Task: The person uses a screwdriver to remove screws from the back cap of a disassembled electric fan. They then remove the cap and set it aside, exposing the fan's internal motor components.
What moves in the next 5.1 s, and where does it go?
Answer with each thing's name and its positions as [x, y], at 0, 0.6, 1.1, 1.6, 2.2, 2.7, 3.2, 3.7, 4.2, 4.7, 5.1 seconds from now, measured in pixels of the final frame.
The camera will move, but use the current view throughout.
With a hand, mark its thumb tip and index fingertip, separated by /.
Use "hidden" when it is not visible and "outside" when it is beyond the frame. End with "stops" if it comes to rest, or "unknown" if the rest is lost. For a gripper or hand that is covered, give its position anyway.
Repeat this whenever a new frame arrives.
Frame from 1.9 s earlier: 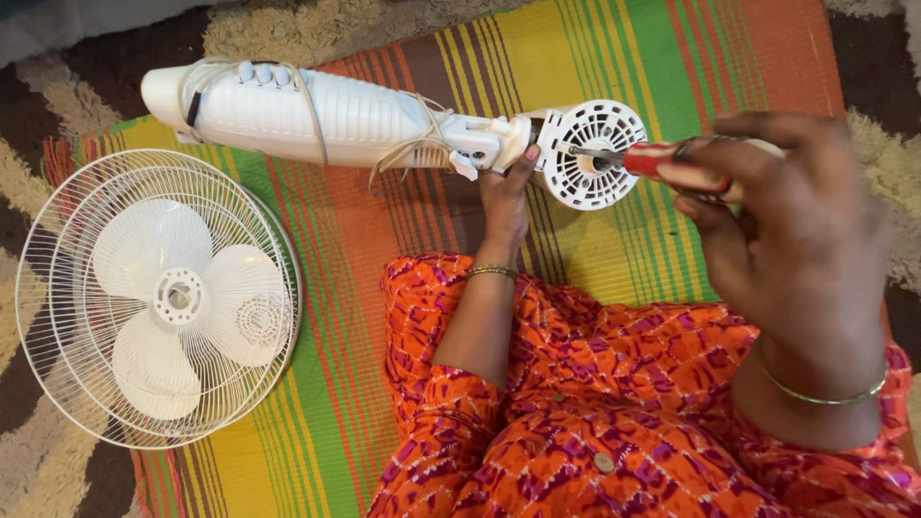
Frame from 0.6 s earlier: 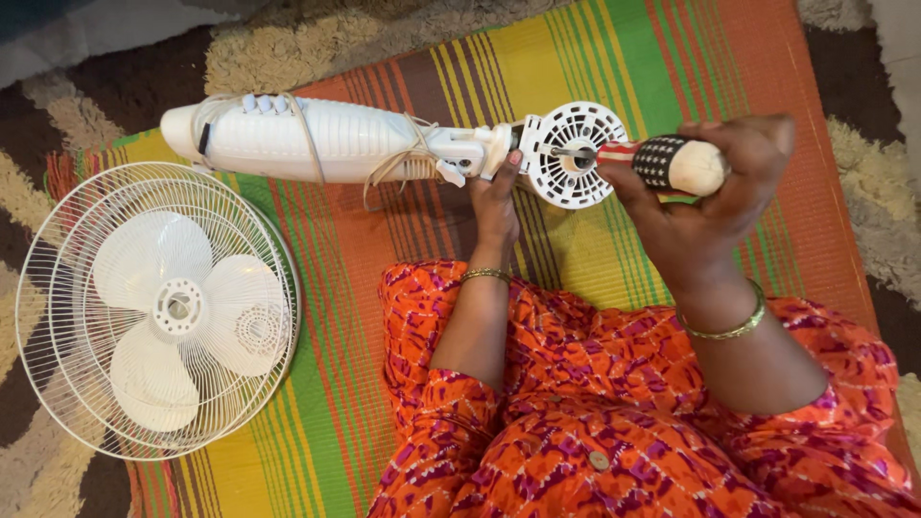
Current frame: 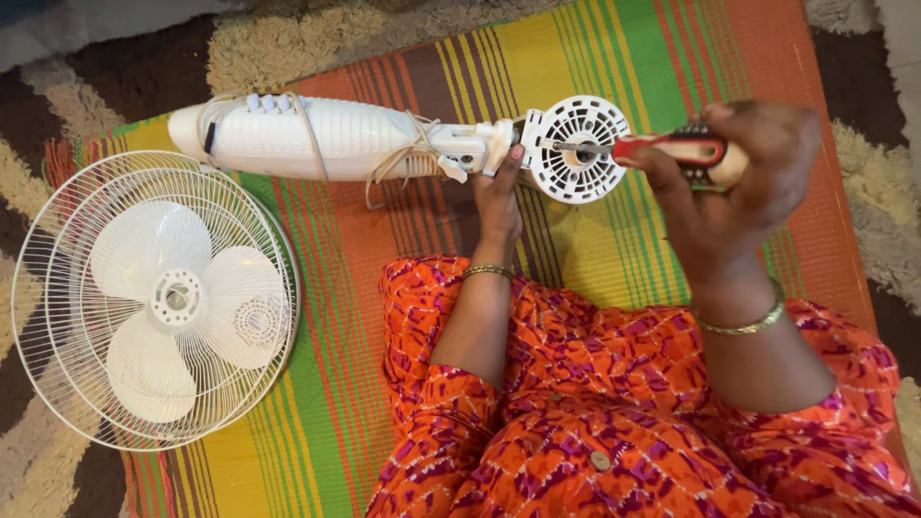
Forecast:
white fan stand with motor housing: [400, 144] [400, 146] [400, 148] [391, 137] [397, 155] [399, 151] [403, 166] stops
stars-and-stripes screwdriver: [655, 152] [685, 116] [650, 135] [634, 157] [637, 146] [660, 112] [658, 122] [673, 119] [665, 134] [657, 120] [658, 124]
left hand: [520, 150]/[501, 128] [520, 149]/[503, 128] [511, 148]/[503, 126] [494, 148]/[491, 123] [489, 145]/[504, 128] [487, 147]/[492, 127] [504, 155]/[504, 143] [503, 156]/[504, 140] [509, 155]/[513, 148] [491, 152]/[497, 141] [505, 154]/[508, 142]
right hand: [636, 155]/[711, 109] [673, 130]/[781, 61] [626, 146]/[721, 103] [626, 178]/[690, 136] [631, 180]/[710, 119] [654, 129]/[747, 62] [630, 117]/[725, 67] [677, 147]/[752, 71] [674, 166]/[738, 74] [660, 143]/[745, 60] [640, 125]/[722, 88]

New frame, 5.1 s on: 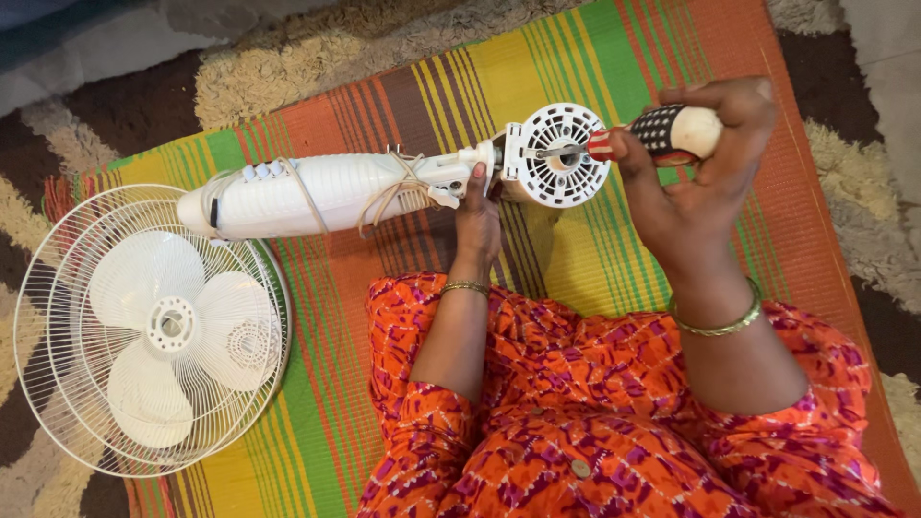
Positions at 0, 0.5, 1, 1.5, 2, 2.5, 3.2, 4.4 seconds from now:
stars-and-stripes screwdriver: [627, 140] [633, 133] [668, 117] [668, 135] [647, 119] [632, 133] [614, 148] [631, 190]
left hand: [486, 167]/[490, 154] [487, 172]/[488, 152] [490, 182]/[491, 157] [502, 179]/[500, 157] [493, 176]/[488, 152] [480, 170]/[481, 149] [478, 169]/[481, 149] [465, 173]/[468, 154]
right hand: [610, 141]/[687, 103] [636, 160]/[698, 86] [660, 129]/[757, 52] [661, 107]/[755, 73] [650, 125]/[718, 75] [661, 162]/[697, 79] [601, 175]/[655, 121] [613, 102]/[609, 94]

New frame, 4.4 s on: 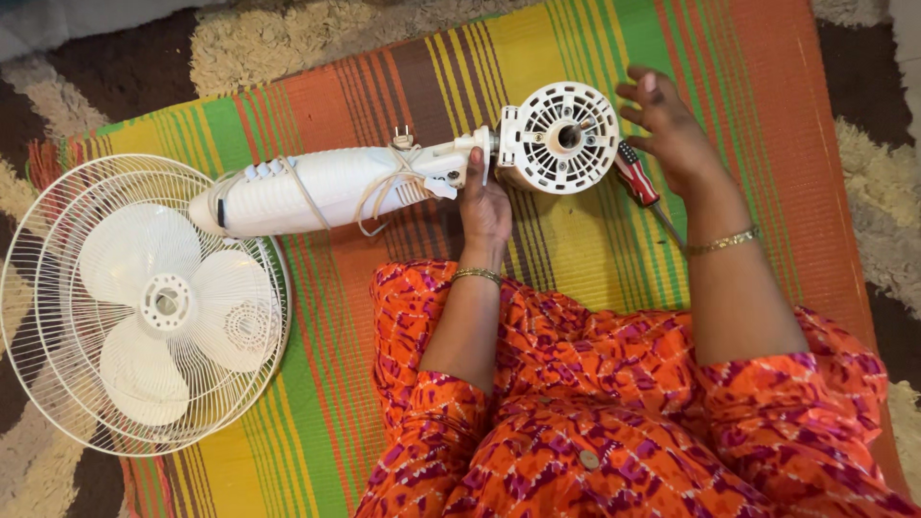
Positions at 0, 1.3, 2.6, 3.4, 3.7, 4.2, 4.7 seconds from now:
white fan stand with motor housing: [396, 178] [395, 155] [398, 148] [398, 149] [403, 152] [411, 166] [406, 173]
left hand: [479, 158]/[481, 139] [466, 157]/[466, 146] [453, 137]/[462, 135] [427, 169]/[448, 132] [442, 159]/[461, 128] [487, 145]/[463, 158] [502, 146]/[467, 153]
right hand: [638, 92]/[632, 83] [577, 118]/[573, 96] [574, 113]/[571, 91] [596, 83]/[599, 69] [701, 125]/[718, 114] [693, 126]/[698, 116] [527, 143]/[529, 133]

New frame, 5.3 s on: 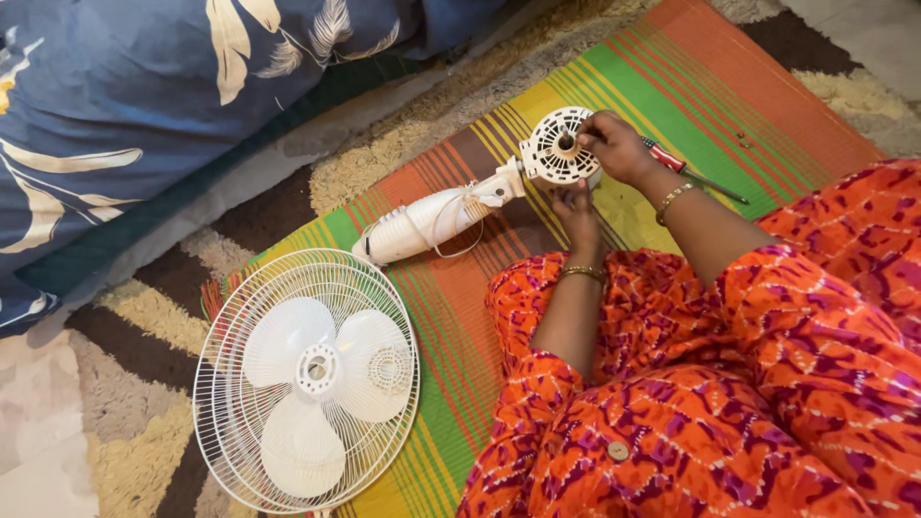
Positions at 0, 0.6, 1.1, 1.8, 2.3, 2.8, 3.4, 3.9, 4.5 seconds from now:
white fan stand with motor housing: [463, 207] [454, 200] [463, 213] [463, 213] [463, 213] [477, 234] [494, 246] [548, 337] [550, 383]
left hand: [578, 177]/[560, 177] [579, 176]/[551, 172] [655, 169]/[652, 183] [590, 221]/[582, 202] [514, 307]/[490, 282] [514, 260]/[520, 187] [542, 262]/[527, 223] [585, 335]/[542, 314] [605, 355]/[540, 303]
right hand: [578, 138]/[583, 133] [613, 105]/[613, 92] unknown

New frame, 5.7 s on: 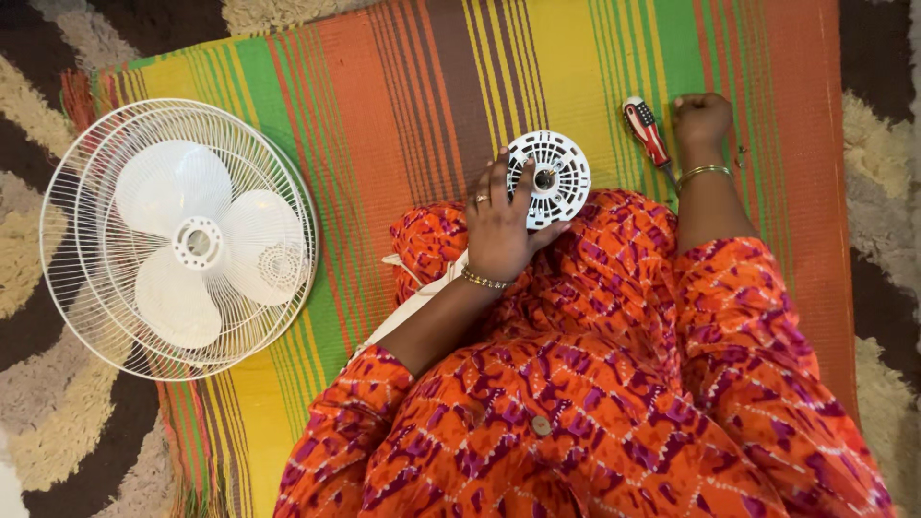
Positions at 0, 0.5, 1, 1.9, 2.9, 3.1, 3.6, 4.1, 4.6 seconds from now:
white fan stand with motor housing: [458, 281] [432, 334] [419, 383] [437, 361] [445, 358] [437, 348] [469, 326] [466, 313] [468, 314]
small metal screw: hidden hidden hidden hidden hidden hidden [577, 187] [558, 217] [545, 214]
left hand: [569, 227]/[526, 163] [567, 215]/[528, 157] [540, 252]/[484, 182] [505, 265]/[478, 209] [520, 265]/[473, 206] [542, 262]/[486, 166] [560, 242]/[537, 148] stops
right hand: [686, 95]/[682, 97] [633, 120]/[628, 123] [593, 155]/[592, 157] [593, 157]/[592, 159] [588, 159]/[587, 160] [587, 161]/[586, 161] [587, 170]/[591, 169] [562, 218]/[569, 201] [552, 222]/[555, 212]

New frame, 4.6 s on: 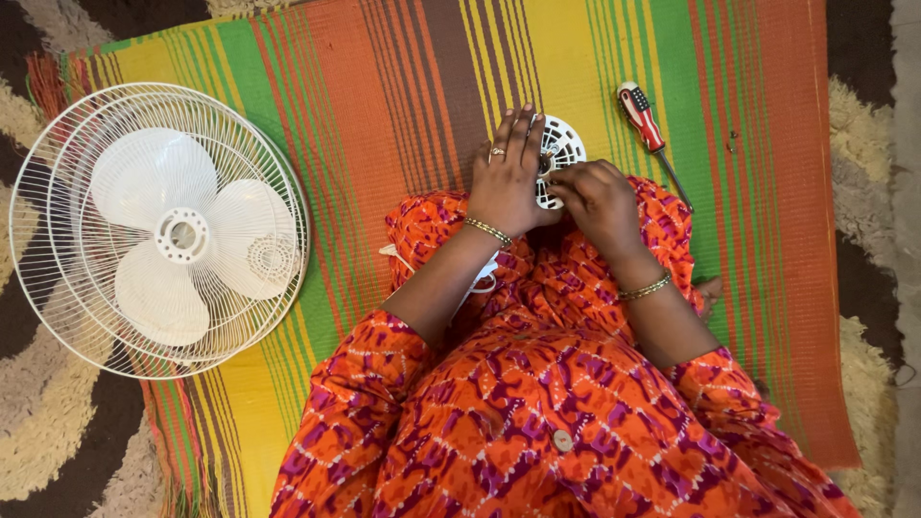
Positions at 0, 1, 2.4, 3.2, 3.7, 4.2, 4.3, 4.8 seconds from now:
stars-and-stripes screwdriver: [652, 140] [652, 140] [652, 140] [652, 140] [648, 134] [683, 89] [708, 82] [623, 129]
right hand: [553, 190]/[557, 179] [569, 190]/[555, 177] [564, 192]/[559, 178] [564, 191]/[559, 182] [639, 119]/[661, 94] [675, 68]/[700, 45] [718, 63]/[753, 34] [628, 127]/[689, 76]

